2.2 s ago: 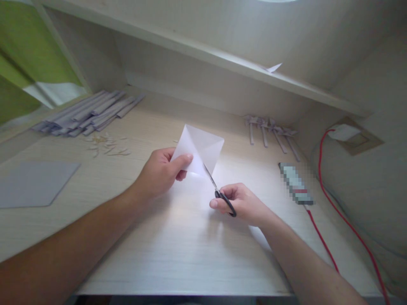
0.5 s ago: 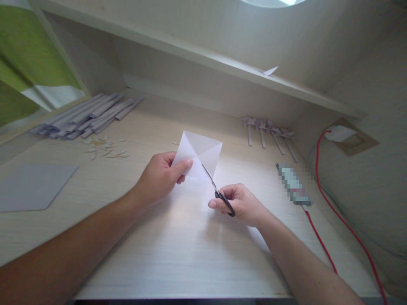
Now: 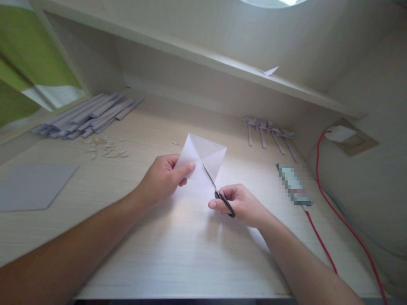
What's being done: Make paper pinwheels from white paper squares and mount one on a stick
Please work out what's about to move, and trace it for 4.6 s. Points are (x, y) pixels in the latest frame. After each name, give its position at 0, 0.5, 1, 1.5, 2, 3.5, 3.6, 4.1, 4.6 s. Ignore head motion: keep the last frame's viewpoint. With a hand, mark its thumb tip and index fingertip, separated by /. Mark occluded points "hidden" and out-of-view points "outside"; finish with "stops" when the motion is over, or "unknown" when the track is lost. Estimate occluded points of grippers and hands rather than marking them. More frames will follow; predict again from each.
creased white paper square: (201, 159) (200, 159) (202, 159) (190, 145) (208, 189) (198, 154) (193, 147) stops
black-handled scissors: (216, 190) (216, 190) (217, 189) (226, 179) (237, 173) (233, 175) (226, 178) (217, 192) (217, 192)
left hand: (197, 165)/(185, 179) (197, 164)/(185, 179) (197, 164)/(185, 179) (187, 153)/(179, 164) (200, 192)/(199, 196) (197, 160)/(190, 171) (191, 154)/(186, 164) (189, 154)/(180, 169) (191, 156)/(180, 172)
right hand: (206, 207)/(225, 212) (206, 206)/(225, 211) (207, 206)/(224, 211) (214, 186)/(222, 198) (220, 183)/(224, 185) (219, 183)/(221, 191) (214, 189)/(217, 197) (207, 207)/(218, 213) (207, 207)/(219, 213)

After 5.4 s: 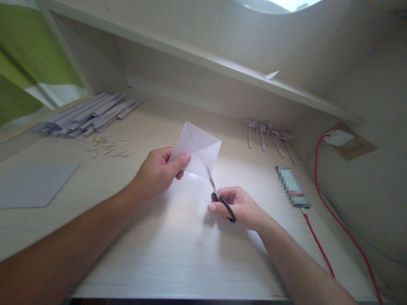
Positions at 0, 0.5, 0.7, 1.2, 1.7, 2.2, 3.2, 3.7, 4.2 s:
creased white paper square: (196, 151) (195, 151) (195, 151) (195, 151) (195, 150) (199, 157) stops
left hand: (192, 156)/(181, 173) (192, 157)/(181, 174) (191, 157)/(181, 173) (191, 157)/(181, 172) (192, 157)/(181, 172) (196, 163)/(184, 178) stops

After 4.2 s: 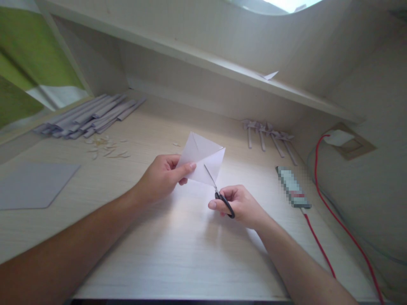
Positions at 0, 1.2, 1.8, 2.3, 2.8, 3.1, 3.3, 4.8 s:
creased white paper square: (201, 159) (201, 159) (194, 154) (215, 179) (209, 177) (197, 185) (195, 185) (236, 137)
black-handled scissors: (217, 191) (218, 191) (222, 188) (237, 181) (232, 180) (218, 183) (218, 184) (224, 199)
left hand: (198, 165)/(184, 180) (198, 166)/(184, 180) (196, 162)/(189, 170) (219, 192)/(212, 189) (218, 189)/(206, 188) (206, 192)/(189, 204) (202, 193)/(192, 195) (250, 135)/(237, 133)
right hand: (206, 206)/(222, 214) (207, 205)/(223, 213) (211, 199)/(222, 204) (223, 188)/(221, 187) (221, 189)/(223, 190) (215, 196)/(220, 197) (214, 197)/(219, 197) (237, 199)/(234, 198)

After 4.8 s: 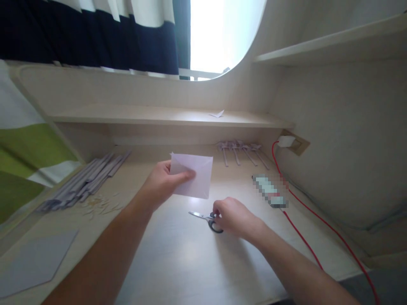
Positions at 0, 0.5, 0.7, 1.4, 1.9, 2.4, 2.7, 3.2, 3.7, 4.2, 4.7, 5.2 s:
creased white paper square: (191, 175) (184, 156) (182, 157) (185, 159) (184, 161) (185, 158) (183, 157) (174, 155) (154, 144) (131, 139) (139, 142) (142, 144)
black-handled scissors: (209, 220) (207, 216) (207, 216) (207, 216) (207, 216) (207, 216) (207, 216) (207, 218) (208, 205) (204, 182) (206, 184) (206, 184)
left hand: (198, 173)/(194, 171) (190, 155)/(188, 152) (188, 157)/(185, 154) (193, 158)/(188, 157) (193, 160)/(188, 157) (195, 159)/(191, 157) (193, 156)/(189, 156) (182, 154)/(183, 151) (160, 140)/(164, 138) (139, 133)/(144, 133) (147, 140)/(150, 133) (150, 142)/(152, 135)
right hand: (219, 217)/(217, 217) (204, 175)/(200, 173) (199, 175)/(196, 172) (204, 175)/(202, 173) (205, 171)/(207, 169) (204, 170)/(210, 167) (208, 171)/(212, 167) (220, 226)/(218, 226) (210, 211)/(218, 210) (198, 203)/(208, 195) (199, 207)/(209, 197) (199, 207)/(211, 197)

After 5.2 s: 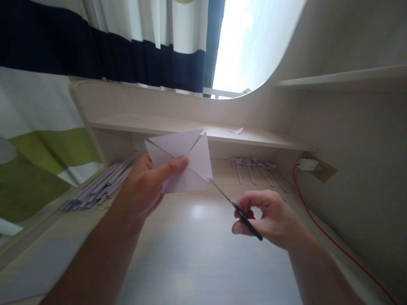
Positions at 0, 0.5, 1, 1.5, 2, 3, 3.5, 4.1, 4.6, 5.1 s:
creased white paper square: (182, 161) (181, 158) (182, 160) (181, 160) (181, 160) (216, 179) (196, 165) (195, 164) (199, 168) (209, 177)
black-handled scissors: (235, 207) (234, 206) (234, 206) (233, 206) (245, 203) (255, 182) (240, 195) (213, 232) (211, 238) (211, 238)
left hand: (191, 161)/(191, 153) (196, 163)/(188, 152) (197, 163)/(191, 156) (196, 162)/(189, 154) (195, 164)/(191, 163) (223, 184)/(222, 181) (205, 167)/(200, 164) (201, 166)/(197, 167) (206, 171)/(203, 171) (215, 179)/(212, 180)
right hand: (228, 233)/(238, 222) (227, 229)/(238, 222) (226, 228)/(238, 223) (226, 228)/(238, 222) (237, 219)/(249, 213) (232, 189)/(241, 187) (232, 210)/(239, 211) (225, 242)/(225, 237) (228, 203)/(222, 196) (229, 204)/(226, 203)

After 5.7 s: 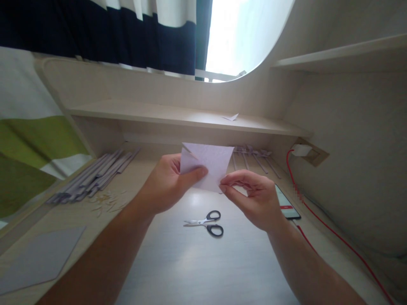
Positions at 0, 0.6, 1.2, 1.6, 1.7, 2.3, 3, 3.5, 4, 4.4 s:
creased white paper square: (205, 167) (208, 168) (201, 168) (193, 166) (186, 159) (182, 159) (178, 152) (167, 144) (172, 148) (172, 149)
black-handled scissors: (206, 223) (206, 223) (206, 223) (206, 223) (206, 223) (206, 222) (226, 198) (238, 191) (232, 192) (232, 192)
left hand: (209, 169)/(205, 179) (211, 172)/(208, 177) (210, 169)/(205, 171) (198, 163)/(195, 166) (192, 158)/(190, 158) (188, 155)/(187, 152) (186, 149)/(184, 148) (174, 142)/(173, 145) (180, 146)/(178, 146) (180, 148)/(179, 147)
right hand: (222, 187)/(222, 184) (223, 188)/(224, 184) (223, 186)/(221, 182) (218, 189)/(221, 182) (214, 207)/(215, 205) (218, 229)/(214, 220) (225, 213)/(231, 212) (226, 212)/(238, 201) (223, 214)/(236, 204) (222, 213)/(238, 205)

